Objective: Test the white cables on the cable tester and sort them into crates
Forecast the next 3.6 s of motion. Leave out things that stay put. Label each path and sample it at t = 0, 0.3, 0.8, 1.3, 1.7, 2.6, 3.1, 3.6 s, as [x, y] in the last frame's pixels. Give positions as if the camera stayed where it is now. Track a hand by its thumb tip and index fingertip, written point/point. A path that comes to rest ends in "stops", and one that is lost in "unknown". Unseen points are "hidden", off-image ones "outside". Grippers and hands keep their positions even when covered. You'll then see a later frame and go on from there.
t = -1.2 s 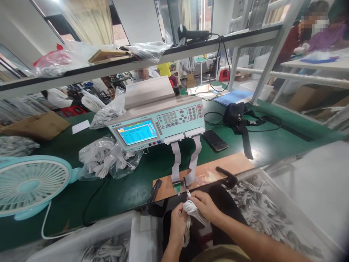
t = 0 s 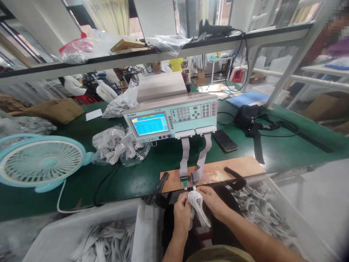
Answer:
coiled white cable: [197, 205] [194, 204] [194, 204] [192, 204] [192, 203] [198, 229] [204, 230] outside
left hand: [192, 196]/[194, 201] [187, 193]/[189, 201] [187, 194]/[189, 201] [186, 191]/[190, 199] [188, 189]/[191, 197] [193, 199]/[200, 207] [201, 205]/[202, 202] [210, 255]/[202, 259]
right hand: [194, 192]/[196, 197] [193, 191]/[192, 196] [193, 192]/[191, 196] [193, 191]/[191, 195] [192, 193]/[190, 195] [231, 210]/[236, 215] [205, 220]/[201, 225] [210, 261]/outside

